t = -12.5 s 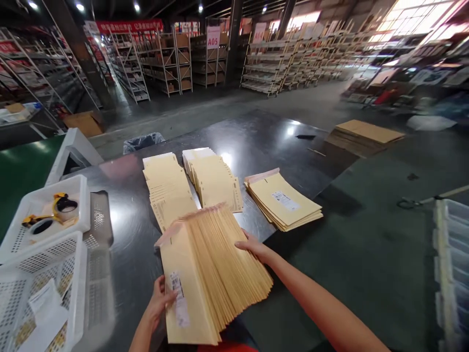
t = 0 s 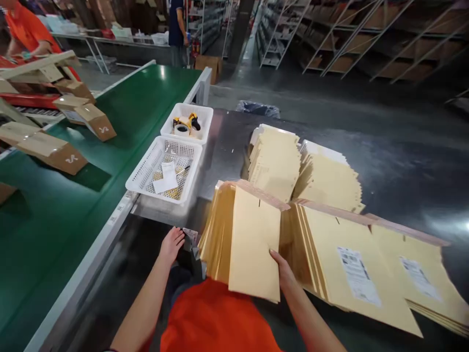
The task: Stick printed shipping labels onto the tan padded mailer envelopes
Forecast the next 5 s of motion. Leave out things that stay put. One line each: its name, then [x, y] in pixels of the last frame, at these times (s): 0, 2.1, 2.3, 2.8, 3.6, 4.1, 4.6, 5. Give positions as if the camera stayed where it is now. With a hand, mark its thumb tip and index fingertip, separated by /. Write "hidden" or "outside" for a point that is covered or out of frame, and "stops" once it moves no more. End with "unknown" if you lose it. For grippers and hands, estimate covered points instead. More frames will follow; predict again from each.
stack of blank tan mailers: [245, 240] [224, 226] stops
strip of shipping labels: [191, 238] [217, 282] [222, 277] [227, 275] [221, 282] [216, 265] [213, 262] [239, 263]
tan padded mailer: hidden [225, 225] [230, 224] [230, 224] [230, 224] [230, 224] [324, 213] [359, 259]
white shipping label: hidden hidden hidden hidden [226, 227] [224, 227] [283, 241] [359, 260]
left hand: [176, 228]/[182, 229] [213, 285]/[209, 285] [221, 274]/[217, 276] [227, 273]/[227, 273] [213, 295]/[212, 300] [206, 274]/[204, 278] [206, 275]/[206, 278] [239, 281]/[237, 279]
right hand: [265, 251]/[256, 251] [243, 231]/[254, 221] [245, 246]/[242, 237] [235, 257]/[235, 262] [230, 216]/[231, 214] [221, 234]/[223, 218] [333, 255]/[327, 237] [371, 309]/[356, 285]

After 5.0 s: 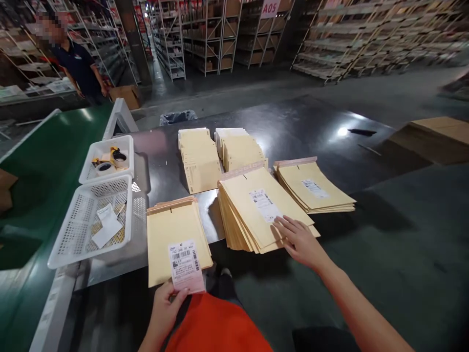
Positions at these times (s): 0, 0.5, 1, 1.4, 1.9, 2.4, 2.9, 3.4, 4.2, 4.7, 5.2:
strip of shipping labels: [186, 268] [179, 280] [182, 293] [162, 274] [171, 288] [180, 267] [176, 272] [176, 272] [181, 298] [160, 267] [171, 265]
tan padded mailer: [177, 239] [177, 239] [177, 239] [177, 239] [218, 222] [264, 204] [267, 206] [267, 206] [267, 206] [267, 206] hidden
tan padded mailer: hidden hidden hidden hidden hidden [178, 235] [178, 235] [178, 235] [178, 235] [178, 235] [232, 189]
white shipping label: hidden hidden [176, 246] [174, 245] [217, 227] [266, 207] [269, 208] [269, 208] [269, 208] [269, 208] hidden
white shipping label: hidden hidden hidden hidden hidden hidden hidden hidden [180, 244] [178, 241] [246, 187]
left hand: [187, 286]/[189, 285] [178, 283]/[174, 266] [184, 302]/[185, 306] [159, 282]/[164, 276] [164, 298]/[170, 285] [176, 281]/[182, 274] [178, 280]/[176, 262] [168, 261]/[172, 272] [185, 313]/[187, 307] [162, 279]/[167, 276] [171, 279]/[175, 275]
right hand: [282, 236]/[269, 225] [182, 274]/[179, 275] [175, 224]/[174, 228] [170, 249]/[167, 233] unknown

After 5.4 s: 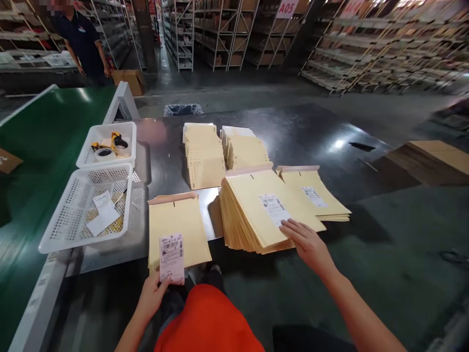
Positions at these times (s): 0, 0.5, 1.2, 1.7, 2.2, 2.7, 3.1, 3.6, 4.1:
strip of shipping labels: [171, 260] [190, 274] [175, 289] [162, 266] [171, 265] [195, 265] [182, 278] [182, 296] [163, 263]
tan padded mailer: [177, 230] [177, 230] [177, 230] [177, 230] [257, 194] [272, 210] stops
white shipping label: hidden hidden [180, 237] [274, 213] stops
left hand: [171, 276]/[175, 271] [186, 287]/[187, 274] [178, 310]/[181, 309] [161, 274]/[165, 270] [166, 277]/[168, 277] [191, 284]/[197, 282] [179, 272]/[177, 263] [185, 309]/[187, 308] [162, 271]/[165, 267]
right hand: [294, 235]/[280, 228] [189, 255]/[187, 255] [177, 225]/[176, 221] [176, 259]/[175, 234] [282, 230]/[276, 215] [246, 241]/[238, 230] [183, 263]/[181, 264] [177, 220]/[178, 222] [175, 241]/[176, 223]

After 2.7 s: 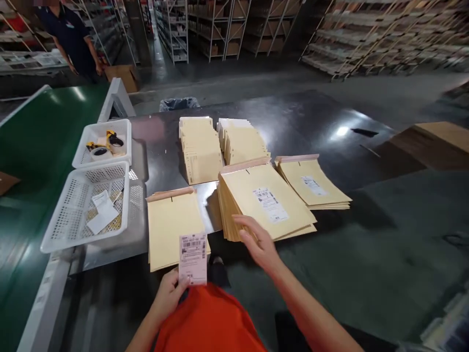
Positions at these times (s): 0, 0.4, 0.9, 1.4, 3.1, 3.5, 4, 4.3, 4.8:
strip of shipping labels: [193, 259] [180, 272] [182, 289] [162, 258] [180, 274] [185, 273] [194, 271] [176, 265] [190, 285]
tan padded mailer: [176, 227] [176, 227] [176, 227] [176, 227] [174, 223] [261, 181] [268, 202] stops
white shipping label: hidden hidden [176, 235] [176, 236] [174, 232] [272, 188] [270, 206] stops
left hand: [188, 278]/[195, 275] [177, 266]/[175, 258] [184, 302]/[187, 301] [161, 266]/[165, 262] [168, 282]/[173, 271] unknown
right hand: [241, 234]/[233, 223] [179, 257]/[177, 258] [175, 216]/[176, 217] [174, 236]/[174, 219] [184, 242]/[178, 244] [294, 218]/[277, 209] [201, 243]/[199, 233] [181, 261]/[178, 262] [176, 219]/[176, 221]

